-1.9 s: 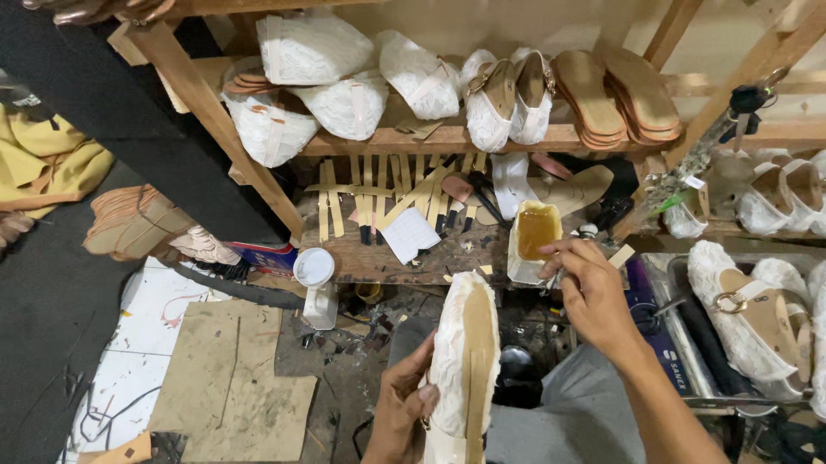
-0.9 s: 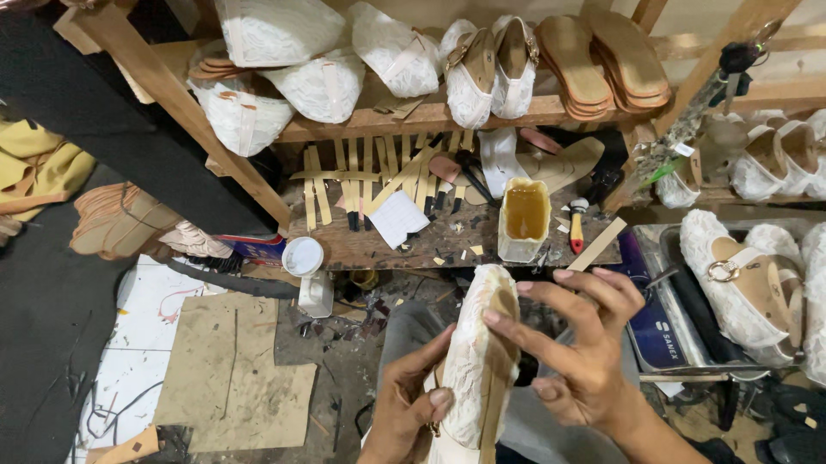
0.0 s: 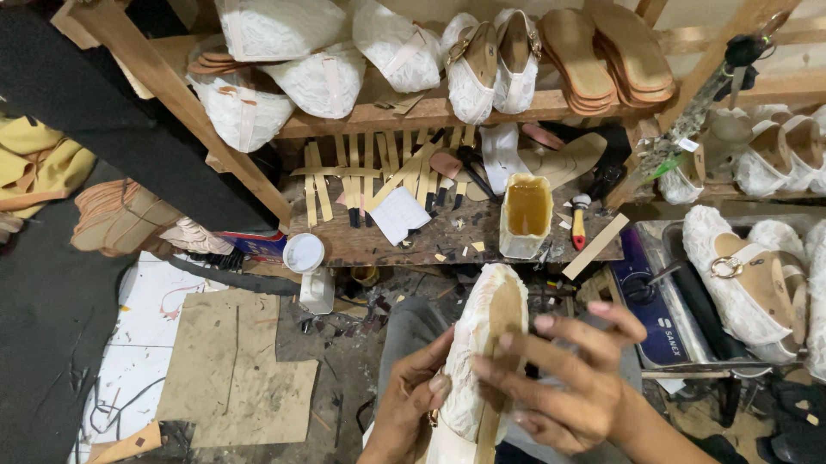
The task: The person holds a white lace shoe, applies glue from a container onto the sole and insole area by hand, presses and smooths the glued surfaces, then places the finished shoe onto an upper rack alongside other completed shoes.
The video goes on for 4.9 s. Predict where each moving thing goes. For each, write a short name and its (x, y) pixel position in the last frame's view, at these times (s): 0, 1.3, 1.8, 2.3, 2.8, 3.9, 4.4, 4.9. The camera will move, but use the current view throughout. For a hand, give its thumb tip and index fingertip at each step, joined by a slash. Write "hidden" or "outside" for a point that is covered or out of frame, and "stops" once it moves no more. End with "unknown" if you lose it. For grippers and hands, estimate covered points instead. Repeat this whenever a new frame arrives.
white lace shoe: (476, 387) (450, 367) (456, 364) (471, 368) (473, 376) (445, 360) (452, 355) (470, 359)
left hand: (444, 377)/(460, 330) (400, 361)/(439, 329) (420, 373)/(429, 321) (436, 380)/(448, 323) (436, 379)/(452, 325) (401, 349)/(431, 321) (414, 355)/(429, 319) (435, 374)/(450, 316)
right hand: (521, 409)/(489, 363) (547, 231)/(533, 207) (552, 252)/(532, 250) (554, 386)/(484, 326) (537, 402)/(489, 331) (550, 228)/(531, 200) (548, 269)/(526, 259) (539, 396)/(480, 336)

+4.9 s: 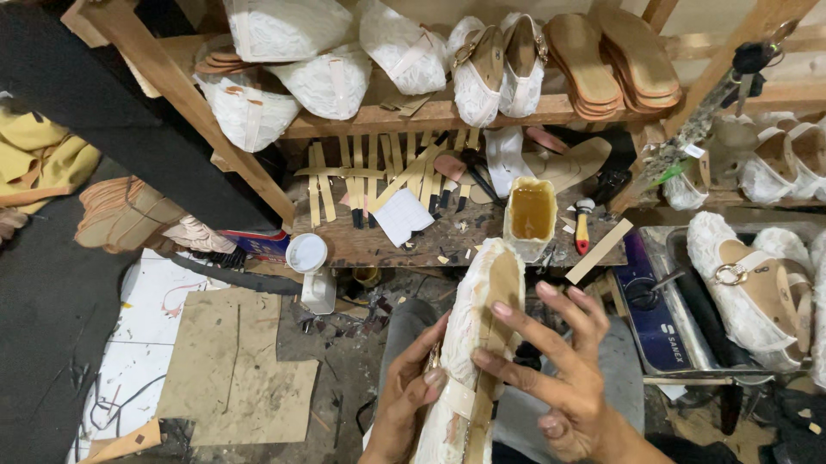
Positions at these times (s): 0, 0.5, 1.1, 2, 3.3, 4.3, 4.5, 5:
white lace shoe: (472, 362) (474, 370) (474, 375) (472, 377) (472, 379) (453, 362) (437, 362) (440, 363)
left hand: (437, 377)/(452, 319) (433, 374)/(451, 324) (437, 379)/(454, 325) (437, 379)/(452, 325) (435, 383)/(456, 330) (416, 361)/(435, 325) (390, 357)/(432, 331) (394, 371)/(430, 332)
right hand: (542, 402)/(483, 340) (530, 397)/(488, 344) (520, 426)/(488, 371) (505, 431)/(479, 392) (507, 407)/(483, 374) (522, 337)/(490, 310) (557, 230)/(541, 201) (537, 281)/(500, 270)

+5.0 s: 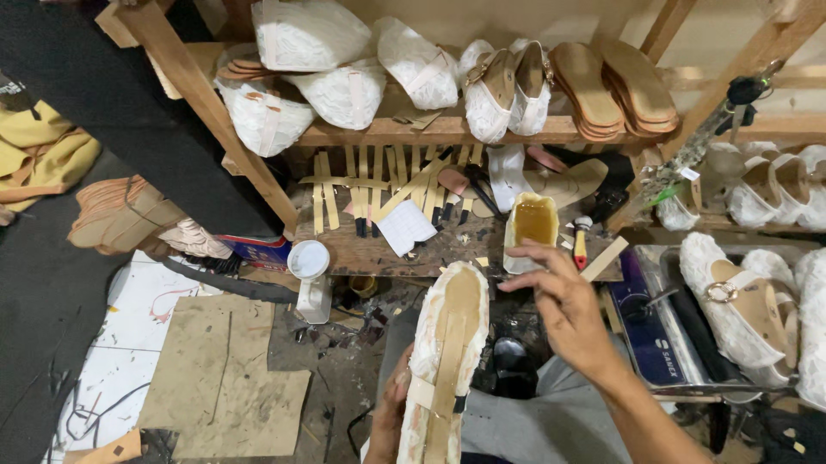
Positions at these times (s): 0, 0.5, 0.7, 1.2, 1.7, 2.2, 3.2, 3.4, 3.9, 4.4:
white lace shoe: (443, 372) (453, 374) (454, 375) (454, 376) (439, 367) (454, 361) (450, 380) (454, 384) (455, 353) (529, 288)
left hand: (397, 379)/(431, 341) (413, 382)/(437, 338) (410, 384)/(435, 337) (410, 384)/(434, 338) (396, 362)/(439, 344) (414, 350)/(444, 330) (404, 388)/(439, 338) (411, 391)/(440, 340) (412, 344)/(449, 314) (537, 327)/(477, 263)
right hand: (540, 293)/(505, 281) (531, 333)/(474, 315) (527, 336)/(468, 328) (521, 325)/(482, 302) (547, 239)/(523, 219) (509, 341)/(467, 328) (529, 313)/(488, 310) (524, 306)/(488, 296) (588, 349)/(566, 315) (569, 382)/(644, 325)

